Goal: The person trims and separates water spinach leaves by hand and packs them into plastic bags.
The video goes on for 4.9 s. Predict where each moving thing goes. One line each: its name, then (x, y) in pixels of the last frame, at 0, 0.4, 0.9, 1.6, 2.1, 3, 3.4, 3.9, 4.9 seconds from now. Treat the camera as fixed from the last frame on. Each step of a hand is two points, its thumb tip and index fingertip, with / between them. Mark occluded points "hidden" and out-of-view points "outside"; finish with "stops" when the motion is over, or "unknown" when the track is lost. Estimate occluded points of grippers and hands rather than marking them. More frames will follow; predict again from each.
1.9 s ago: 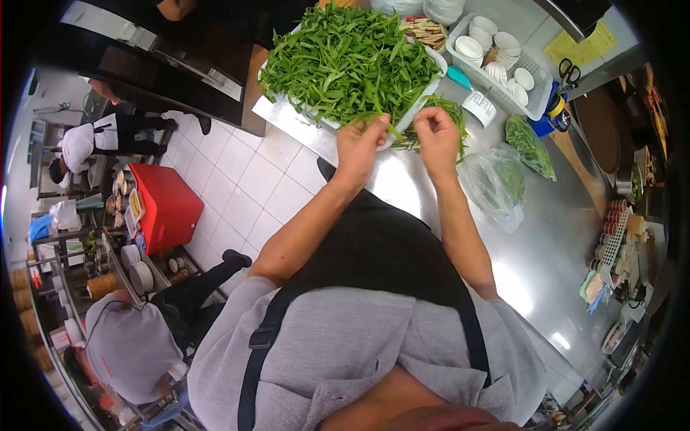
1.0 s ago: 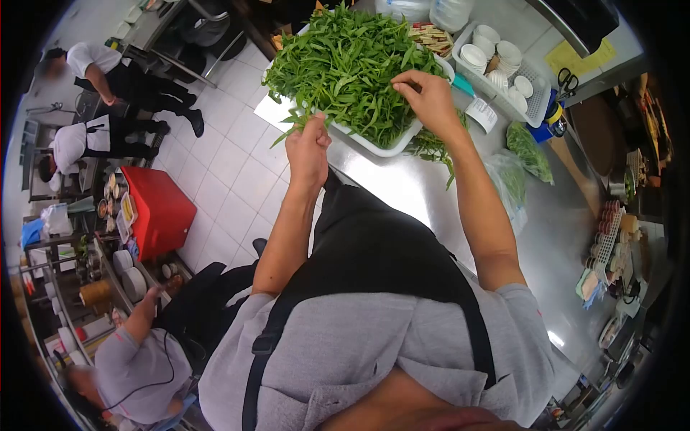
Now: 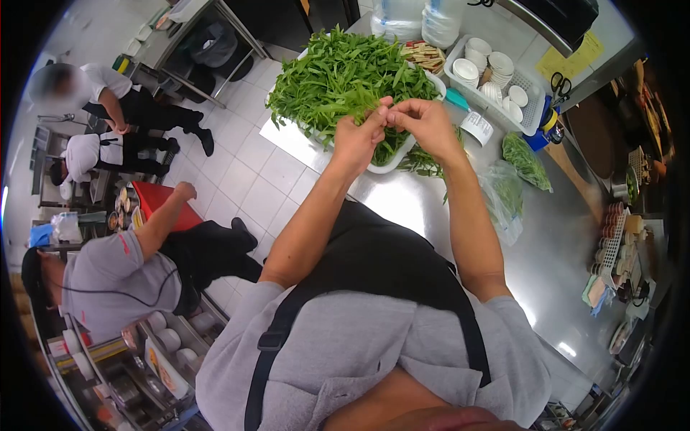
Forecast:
bunch of water spinach sprigs: (361, 109) (359, 109) (360, 112) (361, 123) (290, 124) (329, 127) (343, 129) (340, 132) (339, 119)
left hand: (384, 108)/(389, 101) (377, 117)/(382, 109) (374, 117)/(378, 110) (378, 127)/(382, 127) (305, 130)/(314, 127) (341, 127)/(345, 132) (354, 129)/(360, 147) (356, 136)/(360, 154) (362, 122)/(364, 122)
right hand: (392, 116)/(391, 117) (392, 118)/(391, 116) (389, 118)/(392, 118) (410, 134)/(407, 125) (416, 101)/(419, 98) (436, 100)/(436, 97) (387, 130)/(388, 119) (398, 104)/(397, 100) (418, 71)/(413, 65)

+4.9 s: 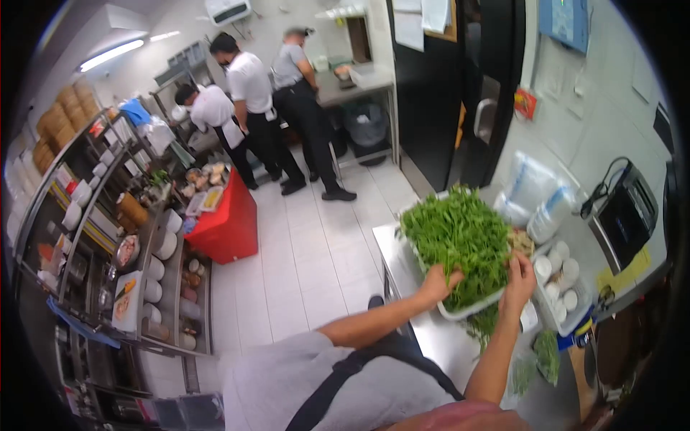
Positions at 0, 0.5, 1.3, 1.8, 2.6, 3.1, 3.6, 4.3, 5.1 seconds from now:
bunch of water spinach sprigs: (447, 264) (443, 251) (458, 265) (460, 277) (479, 282) (459, 280) (468, 282) (471, 282) (457, 286)
left hand: (461, 276)/(461, 276) (453, 268)/(456, 261) (467, 270)/(475, 268) (466, 280)/(468, 281) (484, 291)/(492, 290) (472, 284)/(480, 289) (483, 290)/(480, 293) (485, 286)/(478, 288) (472, 296)/(469, 302)
right hand: (515, 259)/(514, 253) (527, 295)/(526, 289) (473, 277)/(471, 277) (476, 285)/(475, 289) (497, 313)/(494, 310) (493, 304)/(483, 305) (484, 305)/(484, 306) (493, 301)/(493, 301) (508, 310)/(512, 289)

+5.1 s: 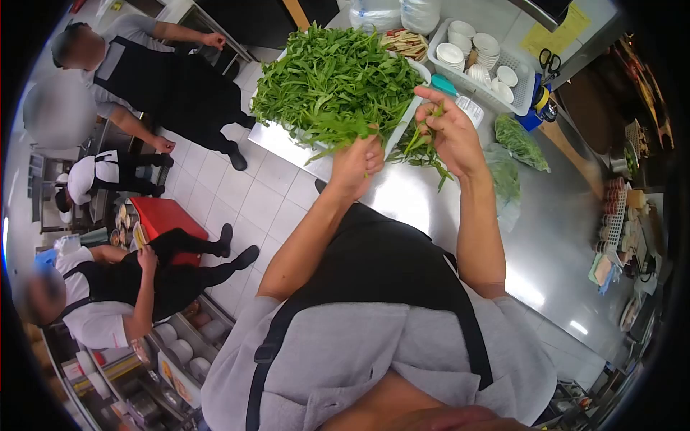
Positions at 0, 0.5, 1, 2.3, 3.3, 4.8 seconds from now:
clear plastic bag partly filled with greens: (503, 183) (503, 183) (503, 183) (505, 180) (520, 179) (498, 176)
bunch of water spinach sprigs: (345, 131) (365, 126) (364, 121) (484, 207) (511, 177) hidden
left hand: (374, 130)/(374, 139) (380, 132)/(387, 133) (371, 125)/(378, 123) (479, 170)/(489, 146) (502, 173)/(512, 155) (366, 117)/(363, 113)
right hand: (430, 120)/(418, 93) (430, 110)/(423, 99) (396, 127)/(394, 120) (484, 208)/(480, 203) (514, 169)/(521, 162) (380, 94)/(380, 86)

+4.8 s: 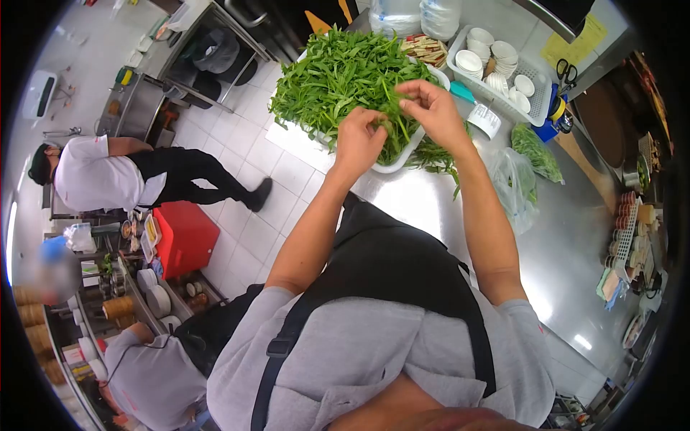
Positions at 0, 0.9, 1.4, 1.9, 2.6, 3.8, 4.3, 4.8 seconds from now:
small bunch of water spinach sprigs: (388, 112) (359, 125) (385, 125) (371, 123) (404, 120) (462, 133) (474, 152) (472, 150)
left hand: (385, 124)/(382, 119) (356, 120)/(350, 113) (383, 132)/(371, 116) (384, 123)/(367, 112) (416, 125)/(399, 104) (451, 165)/(450, 161) (463, 146)/(460, 141) (454, 139)/(456, 137)
right hand: (400, 102)/(400, 93) (400, 98)/(401, 101) (397, 131)/(396, 126) (408, 125)/(406, 119) (421, 138)/(431, 137) (463, 142)/(451, 137) (478, 163)/(468, 164) (468, 155)/(462, 150)

